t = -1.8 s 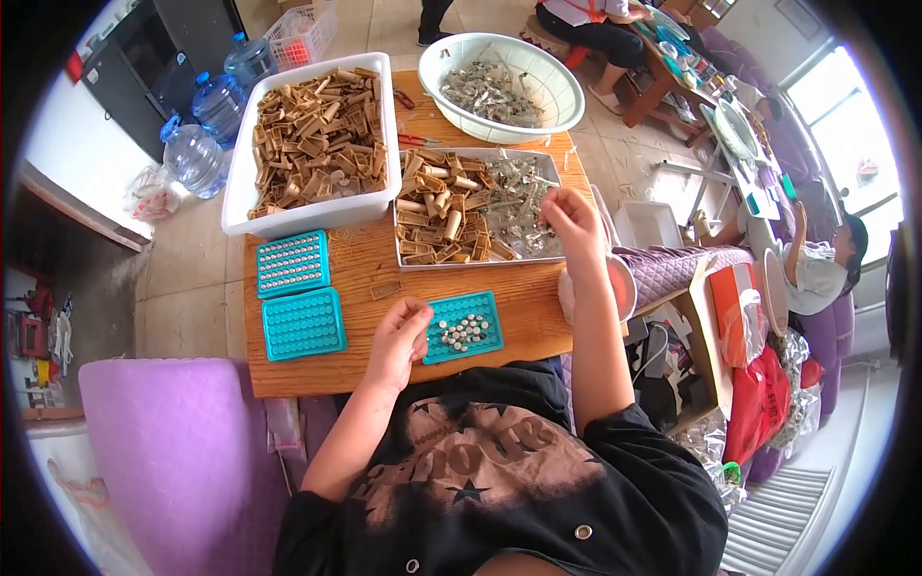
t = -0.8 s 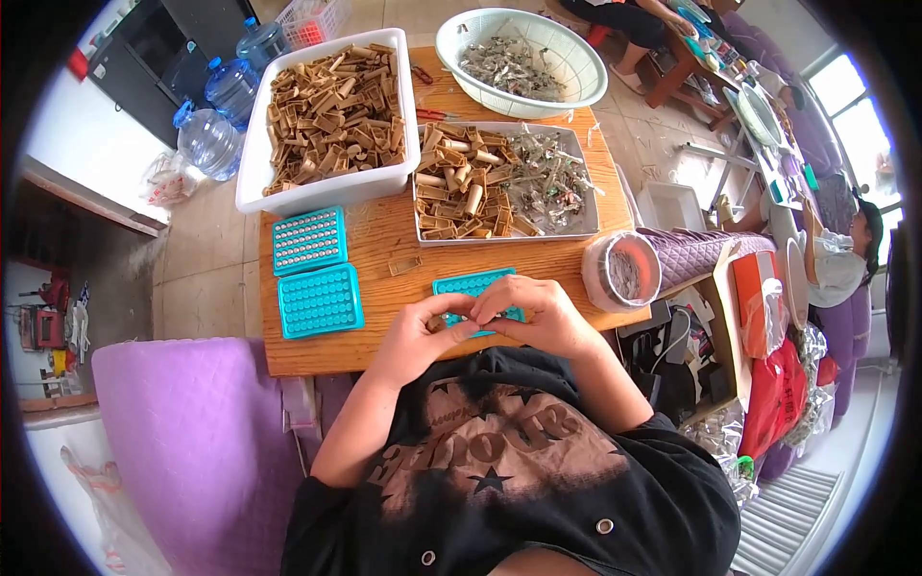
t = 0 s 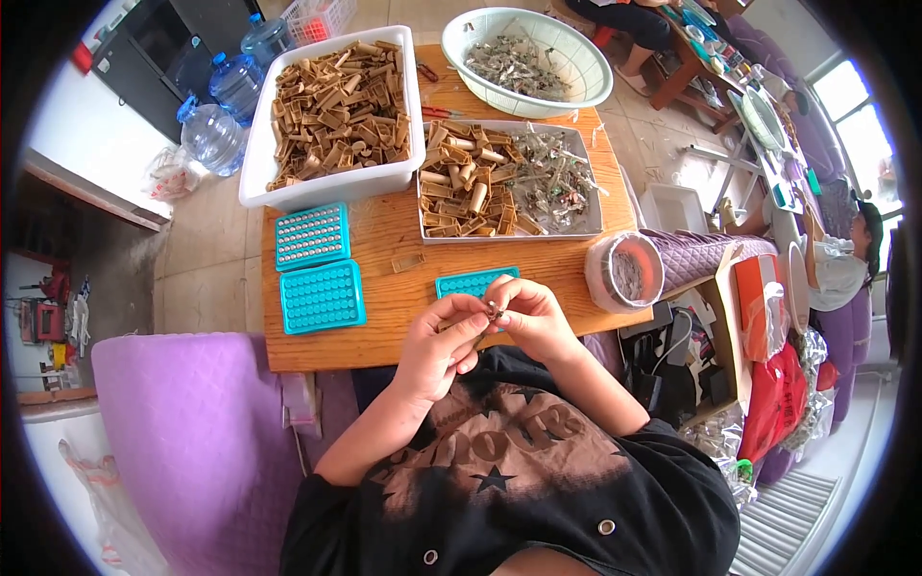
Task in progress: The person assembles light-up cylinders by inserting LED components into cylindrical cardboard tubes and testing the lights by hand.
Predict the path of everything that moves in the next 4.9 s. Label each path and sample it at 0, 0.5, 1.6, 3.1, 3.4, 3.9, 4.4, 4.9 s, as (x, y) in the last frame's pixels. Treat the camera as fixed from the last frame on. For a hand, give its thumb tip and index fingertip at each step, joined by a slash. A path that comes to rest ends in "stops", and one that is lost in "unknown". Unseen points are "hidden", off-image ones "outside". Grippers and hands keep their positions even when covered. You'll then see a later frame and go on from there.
brown tube shell half: (458, 324) (440, 329) (442, 299) (406, 304) (407, 305) (417, 304) (427, 306) (429, 308)
LED wire component: (493, 312) (449, 331) (459, 301) hidden hidden hidden hidden hidden
left hand: (480, 317)/(483, 310) (410, 307)/(450, 277) (440, 301)/(437, 274) (389, 293)/(396, 280) (392, 294)/(397, 280) (406, 300)/(406, 280) (419, 303)/(421, 281) (426, 305)/(428, 286)
right hand: (500, 319)/(499, 312) (454, 340)/(457, 336) (465, 319)/(471, 298) (456, 321)/(449, 311) (453, 321)/(452, 311) (440, 304)/(439, 290) stops

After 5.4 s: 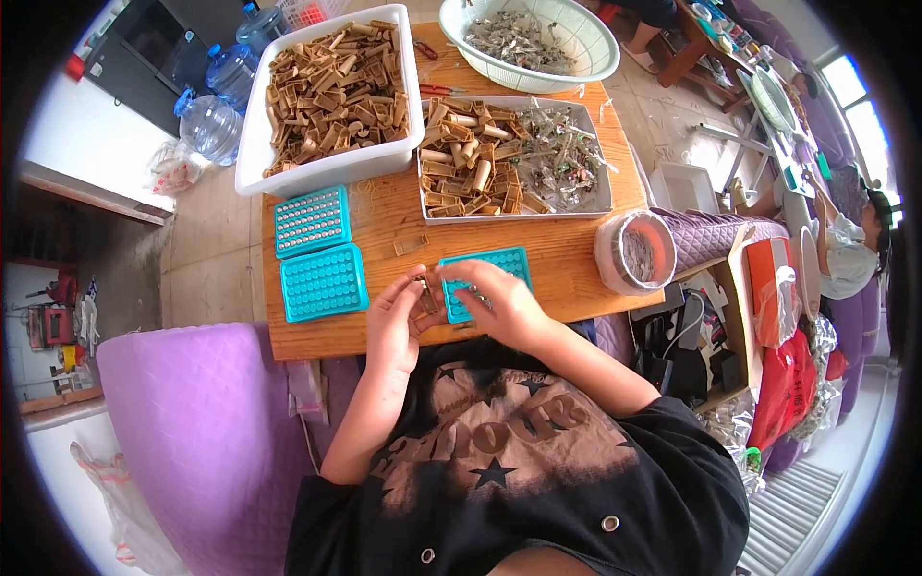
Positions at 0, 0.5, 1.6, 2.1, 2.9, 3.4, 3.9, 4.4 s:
brown tube shell half: (429, 292) (423, 293) (433, 301) (451, 294) (439, 300) (436, 299) (450, 296) (440, 284)
brown tube cover half: hidden hidden hidden hidden hidden (432, 155) (432, 156) (467, 266)
left hand: (416, 283)/(421, 268) (409, 281)/(417, 265) (445, 303)/(436, 270) (445, 306)/(446, 278) (423, 300)/(425, 280) (421, 297)/(421, 277) (432, 292)/(436, 273) (430, 285)/(426, 264)
right hand: (459, 292)/(451, 276) (476, 302)/(472, 293) (455, 293)/(454, 283) (457, 300)/(446, 278) (442, 244)/(440, 238) (437, 161)/(443, 153) (443, 176)/(448, 166) (466, 283)/(463, 251)

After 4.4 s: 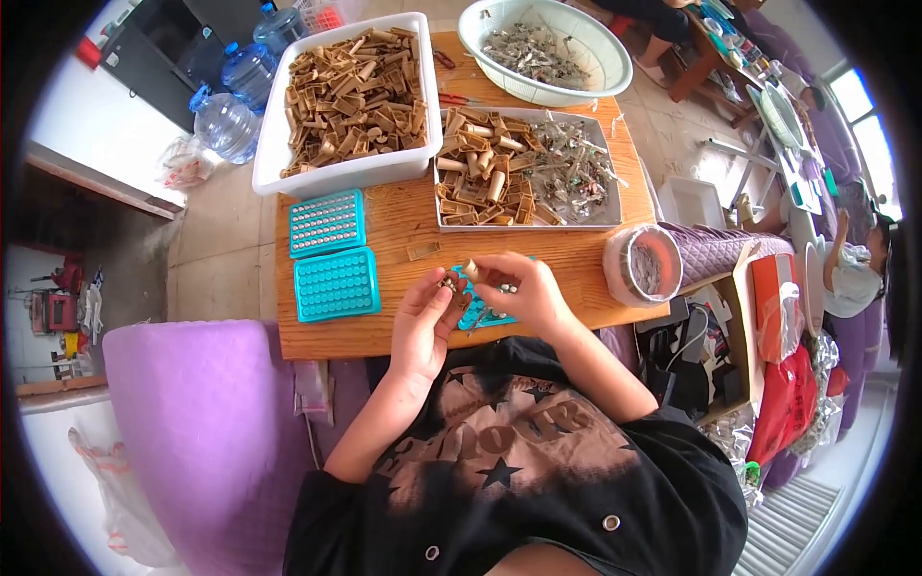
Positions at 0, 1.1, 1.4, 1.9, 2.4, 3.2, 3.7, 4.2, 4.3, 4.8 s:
brown tube shell half: (452, 291) (446, 305) (447, 308) (463, 313) (471, 320) (456, 339) (431, 310) (436, 304) (436, 303) (453, 296)
brown tube cover half: (480, 274) (452, 298) (453, 301) (469, 307) (475, 318) (456, 338) (429, 304) (434, 299) (434, 298) (454, 291)
left hand: (443, 292)/(440, 271) (466, 310)/(463, 282) (468, 311)/(461, 284) (469, 313)/(462, 288) (480, 331)/(475, 300) (480, 337)/(473, 330) (434, 309)/(444, 316) (438, 302)/(447, 314) (438, 301)/(447, 313) (463, 298)/(466, 305)
right hand: (478, 290)/(476, 259) (458, 322)/(454, 296) (476, 300)/(471, 271) (465, 318)/(459, 284) (480, 337)/(477, 303) (615, 247)/(610, 239) (629, 267)/(629, 253) (628, 271)/(629, 263) (630, 270)/(630, 262) (639, 250)/(640, 232)

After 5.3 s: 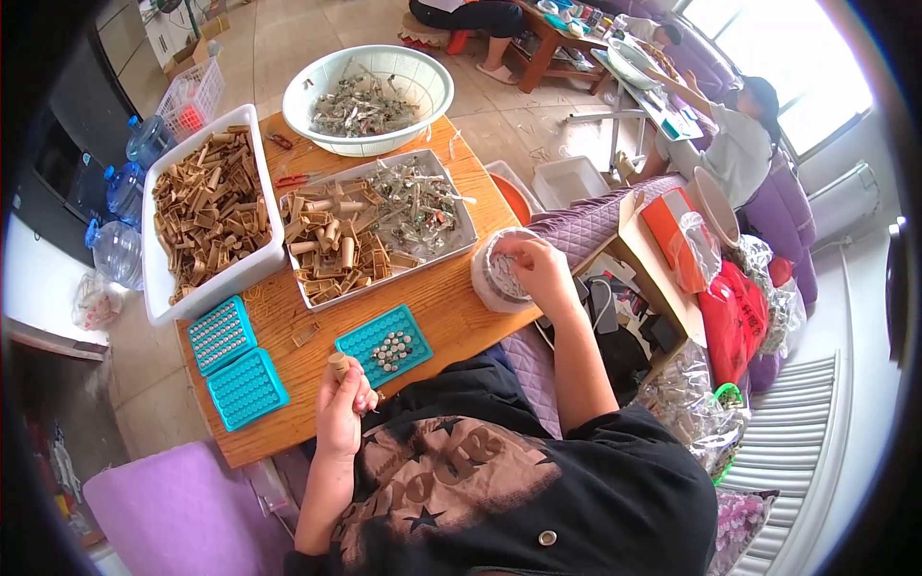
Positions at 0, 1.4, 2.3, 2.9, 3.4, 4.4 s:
brown tube shell half: (341, 369) (345, 362) (372, 366) (428, 357) hidden hidden
brown tube cover half: (340, 364) (343, 358) (371, 362) (431, 353) hidden hidden
left hand: (349, 367)/(356, 371) (361, 356)/(370, 356) (387, 367)/(389, 355) (411, 386)/(419, 352) (290, 362)/(299, 349) (350, 275)/(345, 270)
right hand: (516, 267)/(507, 253) (391, 365)/(392, 356) (390, 363)/(387, 352) (436, 365)/(425, 347) (535, 223)/(540, 228) (529, 244)/(523, 245)

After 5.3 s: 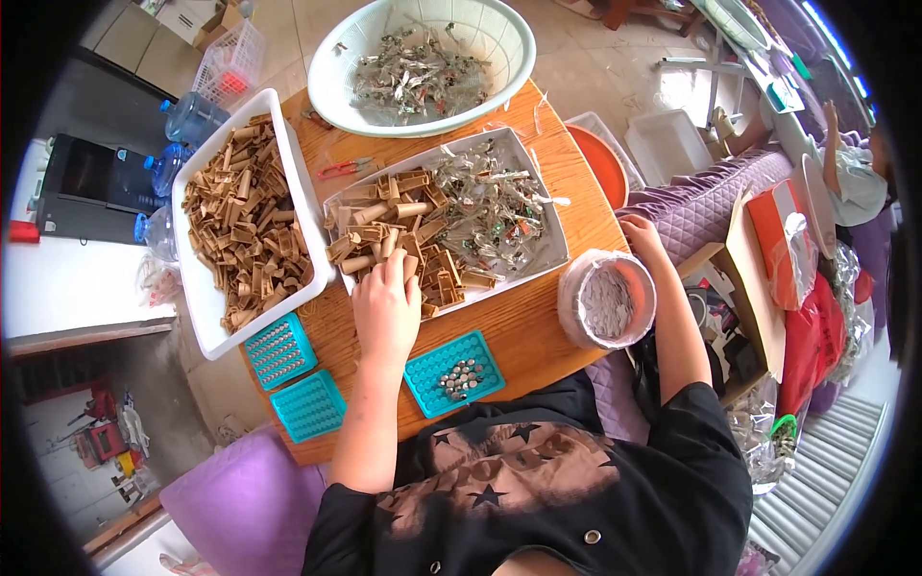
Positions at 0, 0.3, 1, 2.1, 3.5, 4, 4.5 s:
brown tube shell half: (392, 248) (405, 305) hidden hidden hidden hidden hidden
LED wire component: hidden hidden (506, 166) (450, 243) hidden hidden hidden
left hand: (412, 278)/(401, 254) (401, 308)/(412, 294) (415, 384)/(427, 378) (406, 380)/(417, 379) (568, 390)/(582, 380) (590, 388)/(595, 364) (584, 382)/(582, 359)
right hand: (620, 223)/(615, 223) (593, 191)/(587, 182) (512, 177)/(510, 165) (443, 254)/(451, 245) (611, 190)/(605, 188) (542, 248)/(544, 248) (540, 222)/(545, 210)

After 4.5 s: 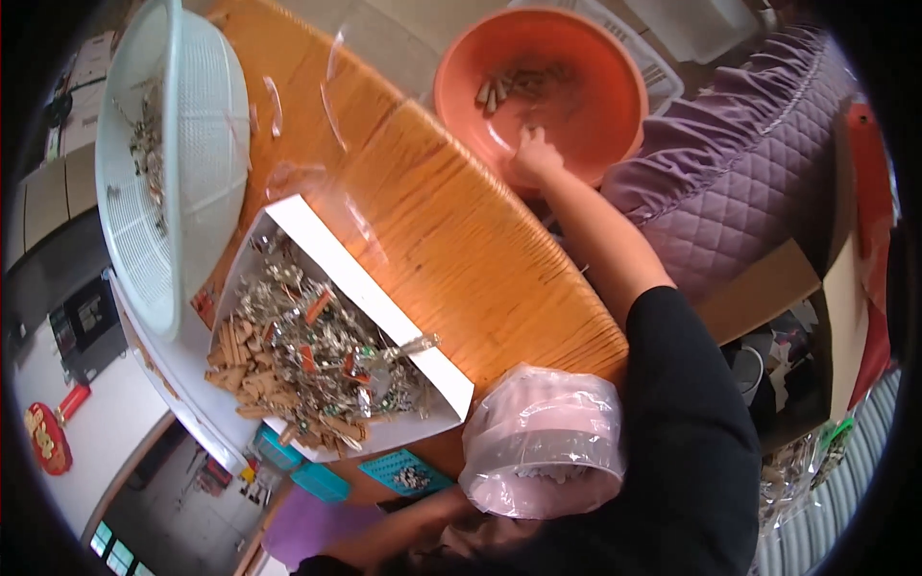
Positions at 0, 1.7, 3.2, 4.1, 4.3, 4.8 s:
brown tube shell half: hidden hidden (356, 537) (365, 573) (359, 559) (356, 541)
LED wire component: hidden hidden outside (376, 568) (372, 564) (366, 550)
left hand: (559, 467)/(564, 429) (581, 459)/(594, 425) (385, 551)/(390, 542) (381, 572)/outside (382, 563)/(360, 560) (380, 547)/(356, 537)
right hand: (521, 153)/(525, 130) (532, 85)/(538, 87) outside/(407, 573) (389, 563)/(370, 557) (386, 567)/(368, 568) (378, 558)/(365, 564)

